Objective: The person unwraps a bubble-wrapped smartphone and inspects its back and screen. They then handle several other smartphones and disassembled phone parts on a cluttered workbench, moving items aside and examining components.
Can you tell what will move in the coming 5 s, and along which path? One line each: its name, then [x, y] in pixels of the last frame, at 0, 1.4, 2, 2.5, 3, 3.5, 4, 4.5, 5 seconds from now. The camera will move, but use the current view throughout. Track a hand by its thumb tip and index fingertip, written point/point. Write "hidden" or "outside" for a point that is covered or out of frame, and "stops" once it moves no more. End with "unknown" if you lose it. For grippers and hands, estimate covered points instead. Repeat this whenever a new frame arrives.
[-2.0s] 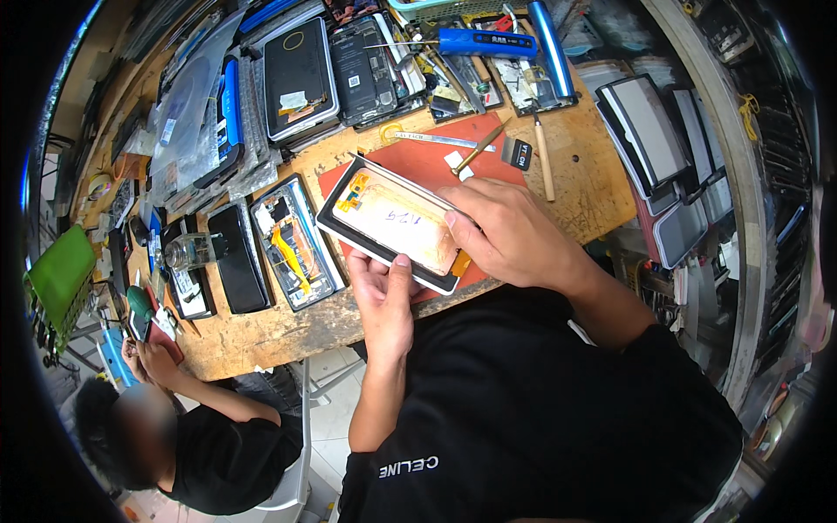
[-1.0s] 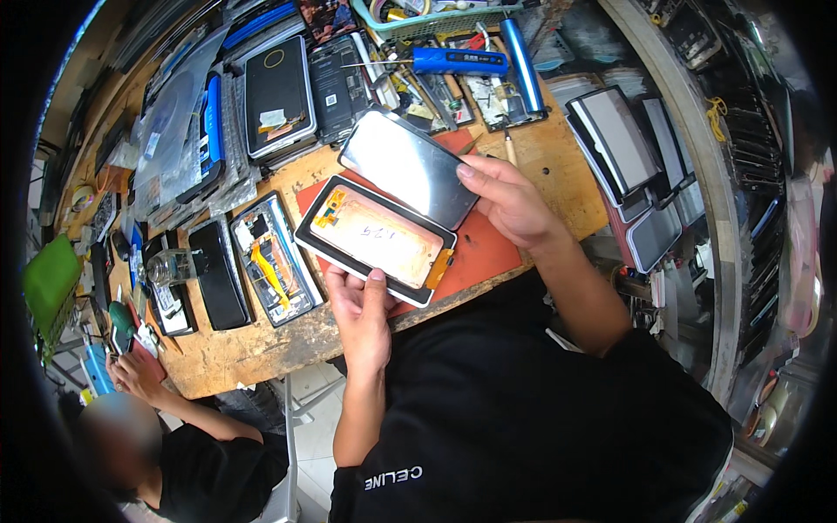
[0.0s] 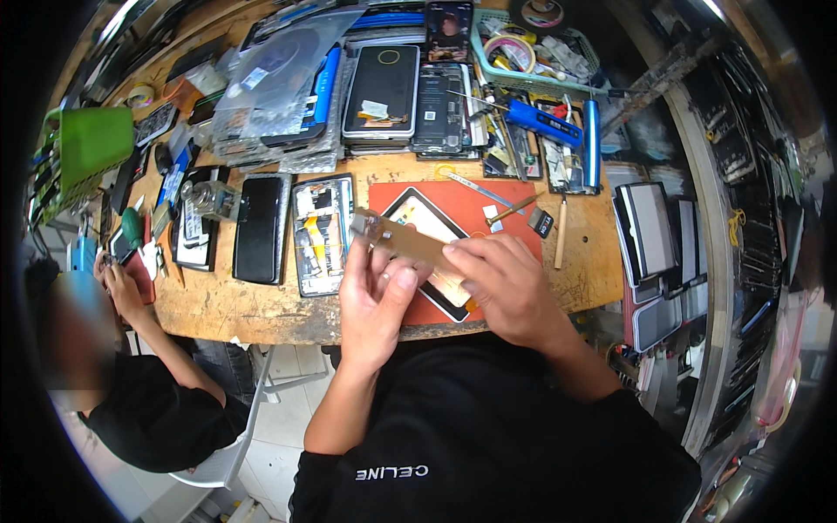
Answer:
gold-backed phone screen panel: [416, 245] [426, 260] [422, 264] [423, 266] [408, 254] [415, 249] [441, 223] [475, 221] [447, 254]
left hand: [400, 266]/[383, 225] [341, 263]/[356, 231] [347, 266]/[360, 235] [344, 263]/[360, 237] [323, 259]/[337, 232] [337, 263]/[346, 240] [405, 280]/[406, 268] [382, 250]/[382, 223] [421, 232]/[418, 199]
right hand: [468, 280]/[456, 250] [466, 297]/[468, 252] [466, 299]/[462, 261] [466, 300]/[464, 259] [457, 283]/[444, 277] [463, 271]/[454, 269] [494, 245]/[481, 228] [490, 254]/[484, 251] [474, 288]/[486, 294]

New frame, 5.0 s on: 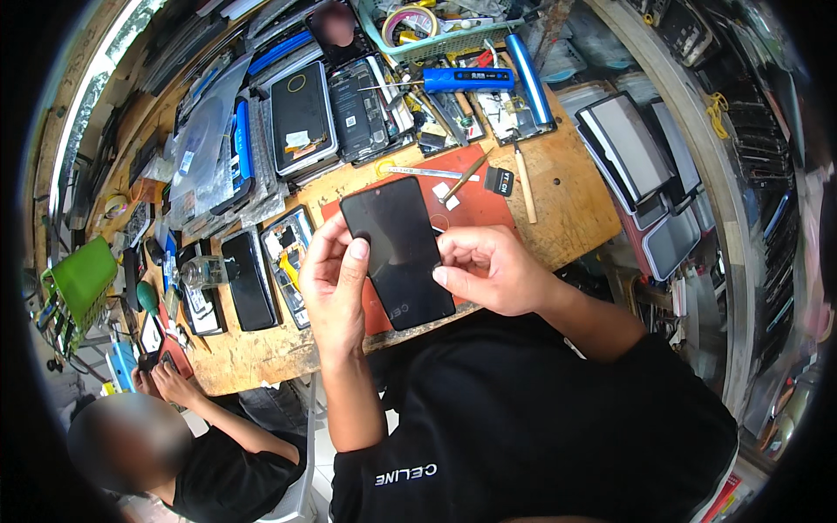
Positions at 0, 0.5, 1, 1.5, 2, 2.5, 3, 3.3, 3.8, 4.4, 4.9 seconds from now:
gold-backed phone screen panel: [398, 252] [391, 274] [395, 267] [397, 252] [395, 252] [395, 253] [397, 252] [399, 249] [399, 250] [402, 252] [385, 238]
left hand: [362, 242]/[354, 211] [353, 251]/[345, 215] [333, 240]/[347, 212] [363, 253]/[365, 240] [363, 263]/[361, 252] [365, 263]/[364, 245] [361, 256]/[365, 234] [369, 263]/[368, 246] [368, 265]/[365, 249] [367, 255]/[370, 248] [370, 253]/[366, 255]
right hand: [438, 277]/[452, 279] [432, 293]/[449, 294] [430, 283]/[446, 284] [429, 270]/[439, 273] [430, 276]/[446, 277] [429, 278]/[446, 278] [431, 273]/[449, 276] [436, 274]/[449, 276] [437, 273]/[426, 267] [437, 271]/[430, 271] [421, 275]/[418, 221]

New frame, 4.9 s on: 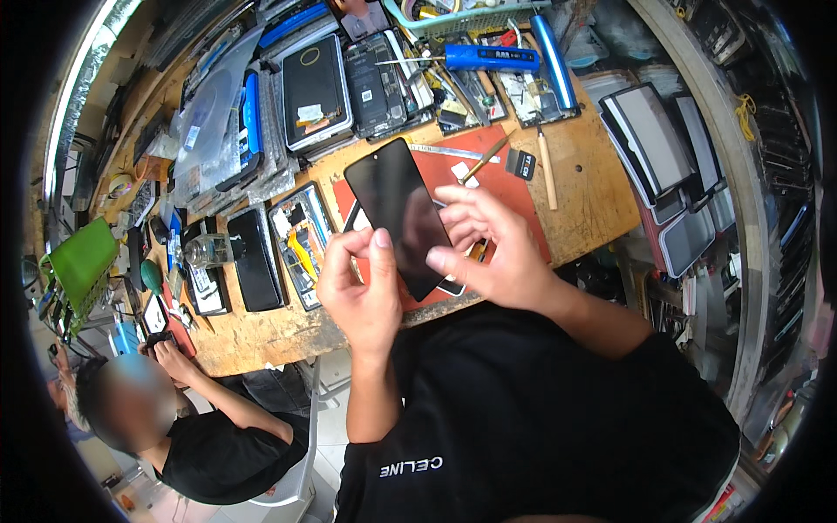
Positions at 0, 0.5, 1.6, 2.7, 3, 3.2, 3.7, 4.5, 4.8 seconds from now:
gold-backed phone screen panel: [400, 218] [408, 236] [400, 240] [265, 262] [286, 260] [277, 261] [296, 272] [361, 245] [408, 240]
left hand: [384, 234]/[379, 236] [377, 240]/[384, 223] [365, 244]/[373, 242] [229, 287]/[236, 274] [248, 280]/[257, 271] [241, 280]/[250, 270] [247, 283]/[260, 274] [323, 260]/[331, 252] [372, 246]/[377, 239]
right hand: [437, 258]/[436, 202] [457, 246]/[412, 244] [376, 4]/[384, 3] [370, 2]/[381, 3] [375, 9]/outside [376, 10]/outside [378, 11]/outside [376, 18]/outside [376, 19]/outside

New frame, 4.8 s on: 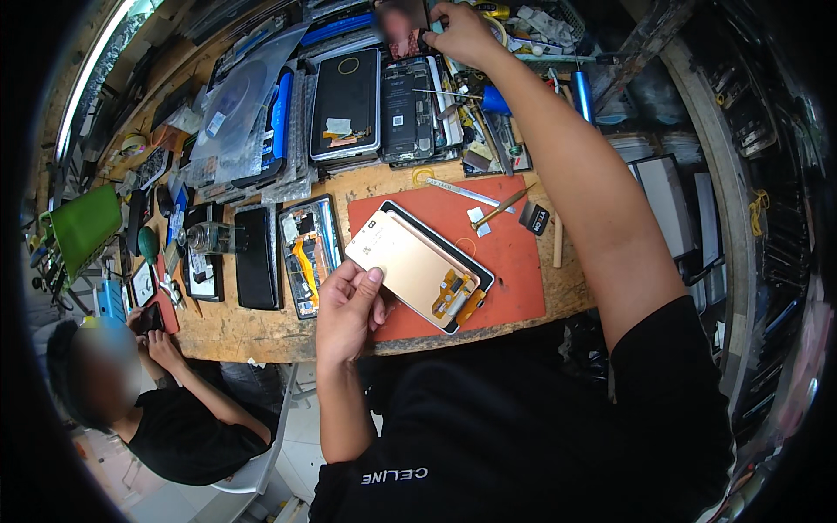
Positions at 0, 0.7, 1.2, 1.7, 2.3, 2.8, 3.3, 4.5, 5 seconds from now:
gold-backed phone screen panel: [412, 269] [378, 256] [398, 267] [373, 264] [419, 265] [422, 266] [422, 271] [422, 271] [436, 290]
white foam-lined box holding a screen: [428, 259] [428, 259] [428, 259] [428, 259] [428, 259] [428, 259] [428, 259] [430, 279] [438, 291]
left hand: [376, 270]/[382, 263] [333, 261]/[339, 249] [355, 266]/[364, 252] [328, 263]/[338, 251] [371, 266]/[375, 257] [382, 274]/[355, 245] [371, 276]/[355, 262] [389, 272]/[361, 245] [418, 321]/[379, 251]
right hand: [420, 38]/[428, 18] [418, 37]/[428, 17] [417, 20]/[426, 20] [417, 35]/[427, 18] [403, 38]/[428, 22] [413, 35]/[424, 17] [418, 35]/[427, 17] [427, 29]/[439, 21] [425, 31]/[433, 21]

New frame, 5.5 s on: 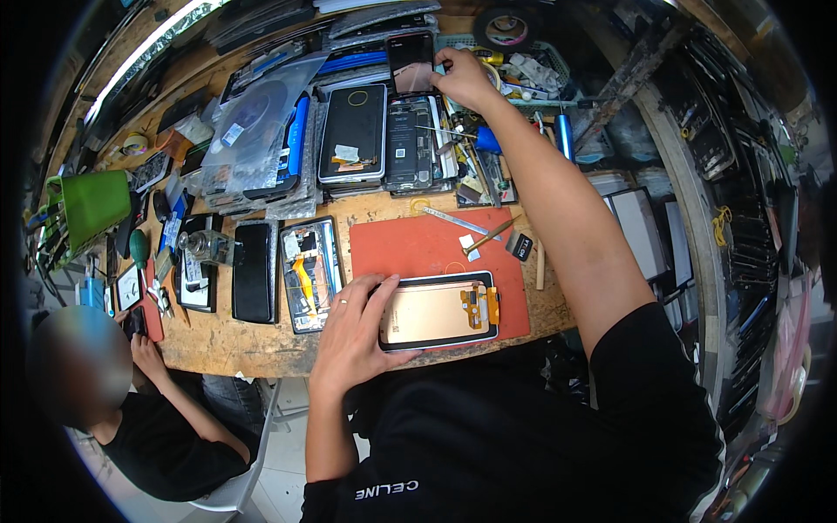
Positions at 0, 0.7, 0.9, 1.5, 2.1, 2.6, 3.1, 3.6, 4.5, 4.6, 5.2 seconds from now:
gold-backed phone screen panel: [435, 312] [399, 261] [364, 259] [368, 254] [368, 254] [368, 254] [368, 254] [368, 254] [340, 241] [275, 219] [183, 150]
white foam-lined box holding a screen: [437, 312] [401, 262] [365, 260] [370, 255] [370, 255] [370, 255] [370, 255] [370, 255] [346, 242] [281, 220] [190, 150]
left hand: [411, 353]/[394, 278] [381, 309]/[329, 238] [354, 308]/[299, 243] [433, 288]/[439, 255] [454, 259]/[455, 254] [466, 251]/[466, 235] [480, 233]/[472, 226] [341, 222]/[340, 223] [335, 303]/[291, 227] [287, 285]/[228, 218] [201, 185]/[159, 165]

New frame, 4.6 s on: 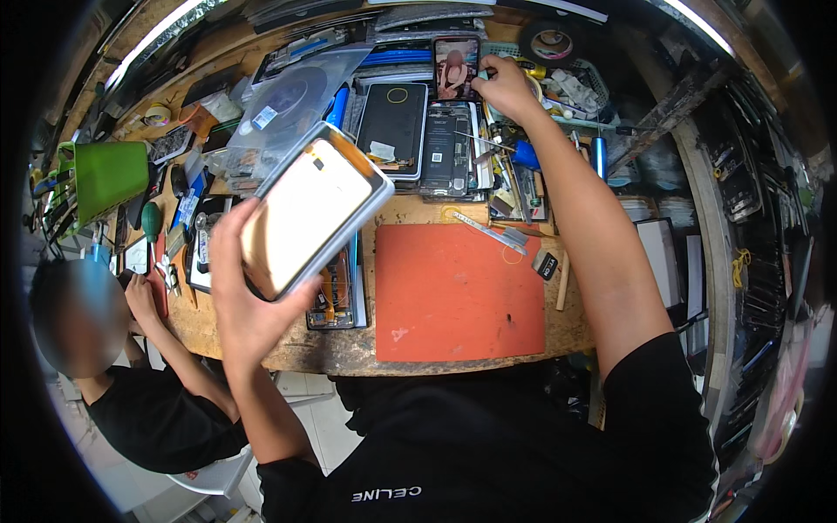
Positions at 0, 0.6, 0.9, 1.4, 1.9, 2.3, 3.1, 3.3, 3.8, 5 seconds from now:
gold-backed phone screen panel: [305, 213] [210, 128] [201, 108] [198, 97] [196, 93] [207, 64] hidden hidden hidden hidden
white foam-lined box holding a screen: [311, 214] [217, 129] [207, 109] [203, 98] [201, 94] [213, 65] [179, 55] hidden hidden hidden
left hand: [308, 281]/[253, 205] [226, 166]/[182, 140] [216, 139]/[167, 120] [208, 127]/[168, 103] [202, 126]/[164, 102] [208, 92]/[181, 75] [192, 65]/[183, 50] [186, 58]/[182, 42] [202, 22]/[195, 18] [165, 50]/[157, 59]
right hand: [470, 83]/[477, 68] [470, 83]/[476, 69] [467, 78]/[476, 70] [467, 75]/[475, 72] [474, 59]/[481, 75] [474, 60]/[483, 77] [475, 64]/[497, 82] [477, 66]/[500, 82] [479, 74]/[496, 81] [478, 76]/[492, 76]

